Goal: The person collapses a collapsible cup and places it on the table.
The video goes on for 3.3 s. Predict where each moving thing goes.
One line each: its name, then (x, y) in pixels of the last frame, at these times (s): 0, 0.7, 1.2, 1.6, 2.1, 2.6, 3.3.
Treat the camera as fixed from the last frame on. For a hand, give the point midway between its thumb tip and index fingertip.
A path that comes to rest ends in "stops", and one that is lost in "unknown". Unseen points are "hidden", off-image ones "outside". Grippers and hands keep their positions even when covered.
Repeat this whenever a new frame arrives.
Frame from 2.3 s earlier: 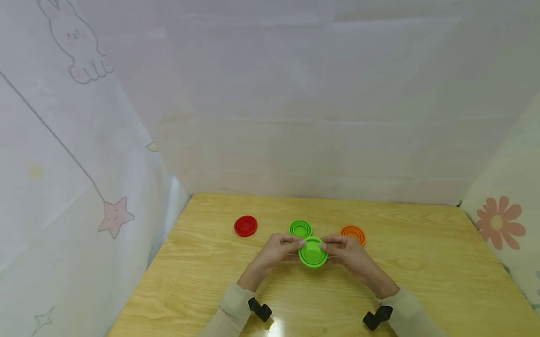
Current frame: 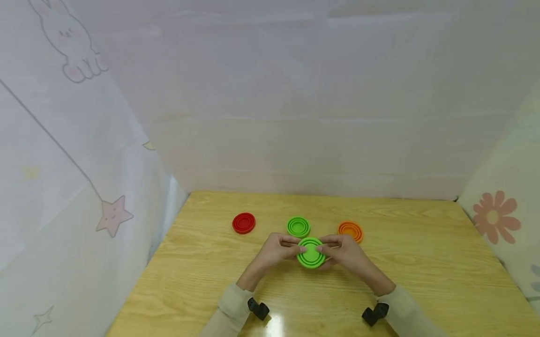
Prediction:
right hand: (308, 247) (310, 243) (309, 244) (313, 246) (314, 245) (315, 243) (319, 242)

